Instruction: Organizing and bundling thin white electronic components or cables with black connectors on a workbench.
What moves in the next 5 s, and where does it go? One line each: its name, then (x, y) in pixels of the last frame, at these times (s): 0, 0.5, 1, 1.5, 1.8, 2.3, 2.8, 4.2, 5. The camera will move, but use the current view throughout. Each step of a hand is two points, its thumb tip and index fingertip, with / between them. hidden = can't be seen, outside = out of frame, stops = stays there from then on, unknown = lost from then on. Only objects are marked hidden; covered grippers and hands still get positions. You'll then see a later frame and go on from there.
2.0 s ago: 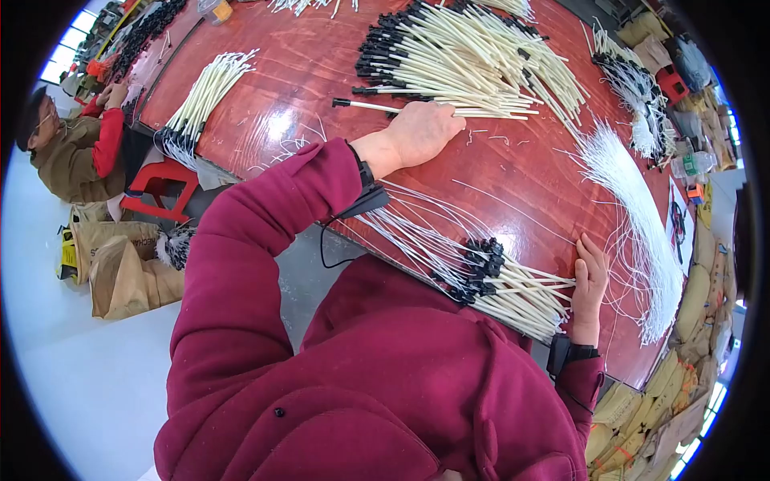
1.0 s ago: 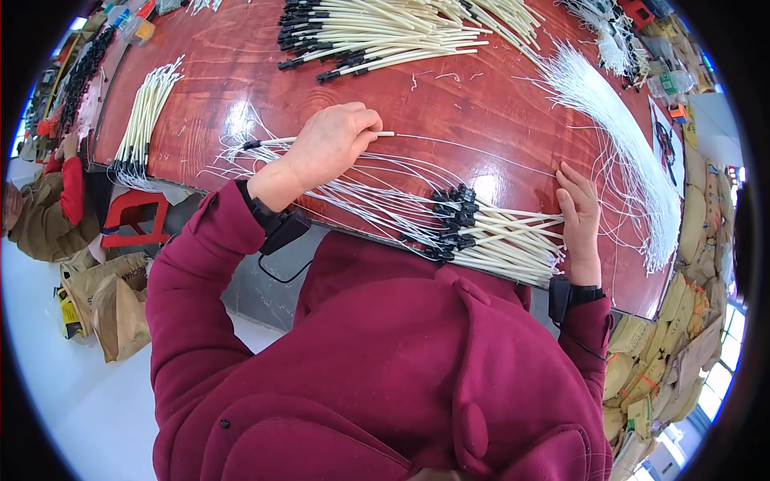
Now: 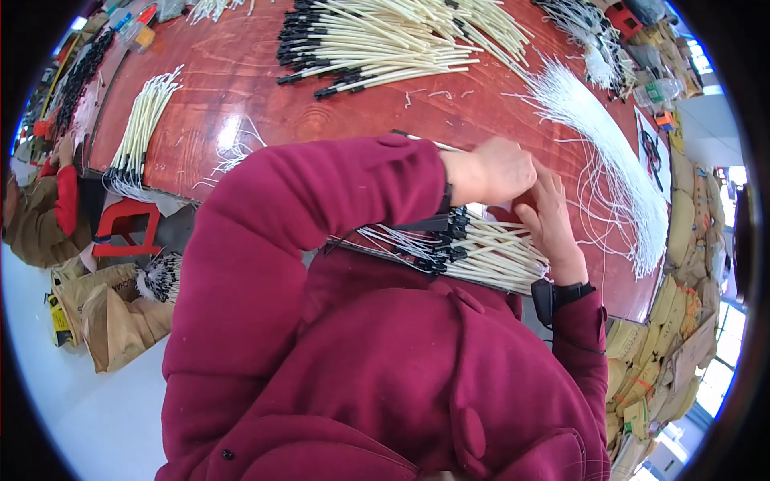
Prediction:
cream tube with black connector: (460, 150) (466, 156) (475, 157) (490, 195) (507, 226) hidden hidden hidden hidden
thin white string: (436, 162) (398, 161) (429, 164) (404, 165) (379, 174) hidden hidden hidden hidden
cream tube with black connector: hidden hidden hidden hidden hidden hidden hidden (359, 67) (326, 141)
thin white string: hidden hidden hidden hidden hidden hidden (576, 168) (487, 159) (487, 159)
left hand: (512, 179)/(510, 178) (412, 137)/(406, 126) (454, 137)/(450, 133) (351, 148)/(349, 147) (238, 155)/(234, 151) (486, 138)/(481, 124) (526, 146)/(525, 142) (394, 61)/(397, 54) (366, 141)/(370, 135)
right hand: (525, 196)/(530, 163) (512, 177)/(516, 144) (506, 189)/(508, 180) (531, 214)/(532, 206) (533, 264)/(535, 245) (576, 188)/(584, 169) (567, 207)/(580, 183) (553, 210)/(560, 183) (549, 207)/(561, 182)

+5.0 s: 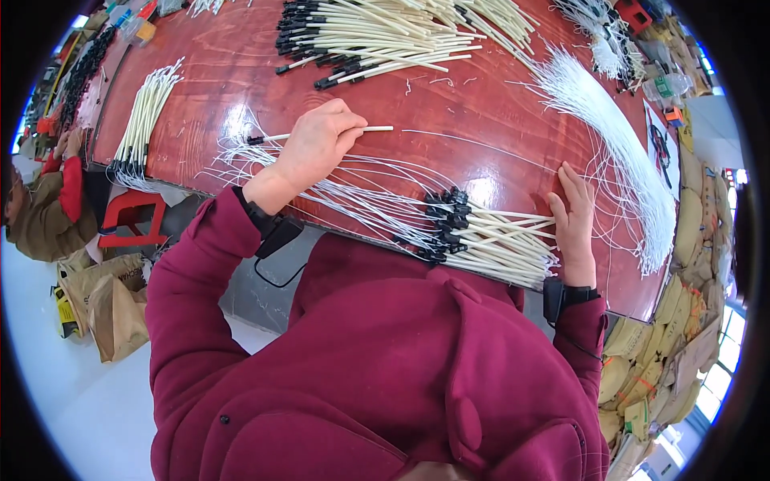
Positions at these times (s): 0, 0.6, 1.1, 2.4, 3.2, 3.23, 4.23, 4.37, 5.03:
cream tube with black connector: (320, 131) (332, 130) (462, 126) (499, 209) hidden hidden hidden hidden hidden
thin white string: (484, 144) (487, 145) (390, 110) (371, 161) hidden hidden hidden hidden hidden
thin white string: hidden hidden hidden hidden (583, 181) (583, 180) (542, 179) (541, 172) (491, 155)
left hand: (360, 130)/(364, 124) (372, 132)/(376, 124) (507, 165)/(511, 156) (227, 127)/(224, 124) (558, 184)/(559, 183) (556, 185)/(557, 183) (535, 159)/(531, 159) (516, 137)/(510, 134) (404, 117)/(387, 113)
right hand: (551, 195)/(563, 170) (549, 193)/(562, 169) (526, 190)/(536, 154) (539, 229)/(541, 212) (560, 223)/(561, 205) (560, 222)/(562, 204) (550, 221)/(554, 193) (552, 223)/(557, 194) (569, 210)/(572, 185)

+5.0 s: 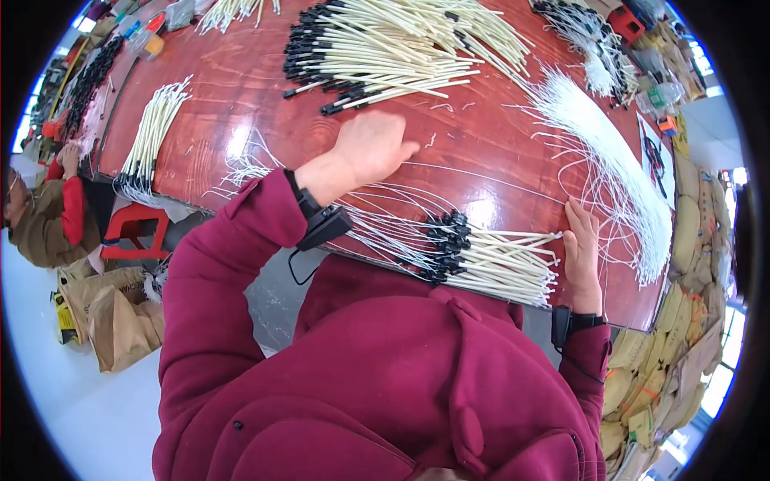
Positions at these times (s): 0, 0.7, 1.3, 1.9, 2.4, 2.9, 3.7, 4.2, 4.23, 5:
cream tube with black connector: hidden (352, 114) (326, 160) (326, 160) (328, 158) (333, 155) (478, 166) (473, 157) (473, 158) (500, 238)
thin white string: (491, 178) (486, 173) (486, 173) (486, 173) (486, 173) (488, 171) (409, 153) (409, 170) (408, 171) (372, 183)
left hand: (407, 142)/(391, 138) (387, 118)/(394, 111) (360, 159)/(362, 155) (359, 158)/(361, 153) (360, 156)/(360, 153) (369, 153)/(366, 151) (425, 110)/(414, 106) (435, 140)/(436, 122) (433, 142)/(434, 123) (308, 150)/(305, 135)
right hand: (567, 229)/(569, 204) (569, 226)/(570, 205) (566, 225)/(568, 204) (565, 224)/(568, 204) (564, 226)/(568, 204) (562, 228)/(567, 204) (539, 205)/(548, 173) (511, 188)/(512, 181) (512, 189)/(514, 184) (545, 254)/(547, 236)

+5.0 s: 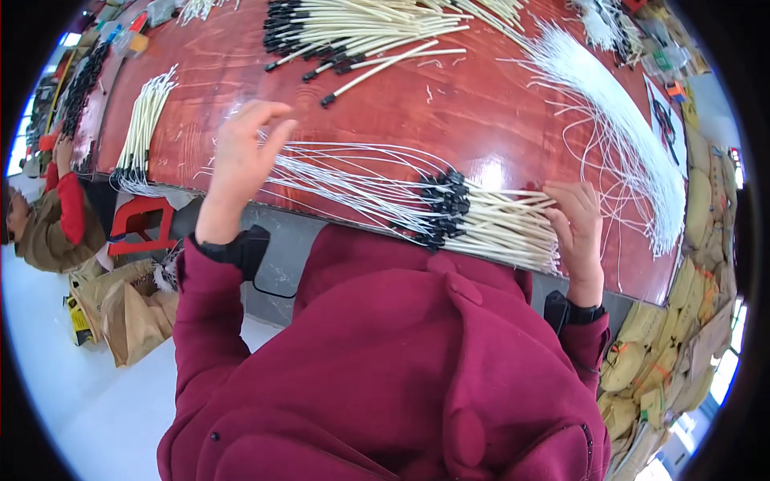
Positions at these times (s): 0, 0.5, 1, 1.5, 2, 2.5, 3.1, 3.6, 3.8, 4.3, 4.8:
cream tube with black connector: (378, 69) (378, 69) (378, 69) (378, 69) (378, 69) (378, 61) (311, 128) (313, 129) (314, 129) (436, 112) (471, 153)
thin white string: hidden hidden (567, 131) (483, 123) (471, 130) (462, 125) (462, 125) (462, 125) (463, 121) (495, 132) hidden
left hand: (284, 123)/(280, 109) (517, 101)/(513, 90) (493, 108)/(493, 104) (387, 120)/(389, 115) (391, 118)/(390, 108) (397, 60)/(402, 49) (330, 124)/(337, 117) unknown
right hand: (549, 209)/(549, 189) (552, 191)/(554, 176) (556, 188)/(559, 171) (542, 166)/(551, 138) (543, 172)/(548, 147) (547, 163)/(546, 144) (540, 157)/(545, 146) (542, 156)/(544, 146) (542, 156)/(545, 146) (518, 160)/(517, 132) (519, 145)/(521, 110)

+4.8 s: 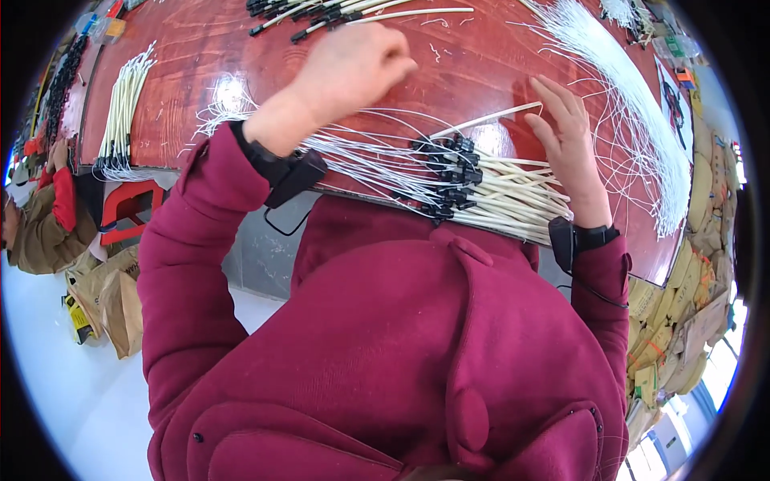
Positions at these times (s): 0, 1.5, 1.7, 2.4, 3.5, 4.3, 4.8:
cream tube with black connector: (481, 120) (478, 88) stops
left hand: (408, 59)/(403, 52) (473, 83)/(482, 83) (469, 83)/(478, 82) (474, 81)/(482, 79) (497, 95)/(502, 93) (506, 100)/(510, 95) (510, 103)/(511, 99)
right hand: (533, 116)/(536, 80) (543, 143)/(561, 120) (545, 127)/(563, 110) (540, 140)/(538, 113) (556, 129)/(560, 114) (545, 139)/(554, 109) (530, 142)/(542, 103)

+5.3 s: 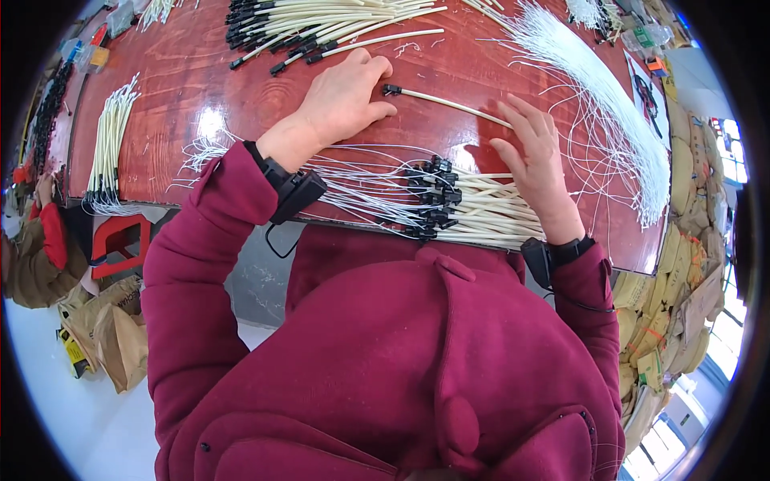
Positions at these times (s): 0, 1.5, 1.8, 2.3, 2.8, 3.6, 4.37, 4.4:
cream tube with black connector: (450, 103) (461, 115) (486, 177) hidden hidden hidden hidden hidden
thin white string: hidden (372, 77) (344, 148) hidden hidden hidden hidden hidden
thin white string: hidden hidden hidden hidden (559, 94) (545, 97) (475, 108) (474, 107)
left hand: (388, 104)/(383, 72) (266, 50)/(266, 51) (154, 126)/(156, 132) (341, 43)/(336, 32) (539, 131)/(541, 127) (522, 137)/(522, 132) (377, 93)/(364, 95) (377, 93)/(365, 95)
right hand: (500, 138)/(503, 104) (507, 127)/(510, 123) (535, 202)/(540, 193) (549, 148)/(561, 126) (538, 167)/(545, 147) (541, 163)/(545, 147) (563, 148)/(570, 125) (558, 148)/(565, 123)

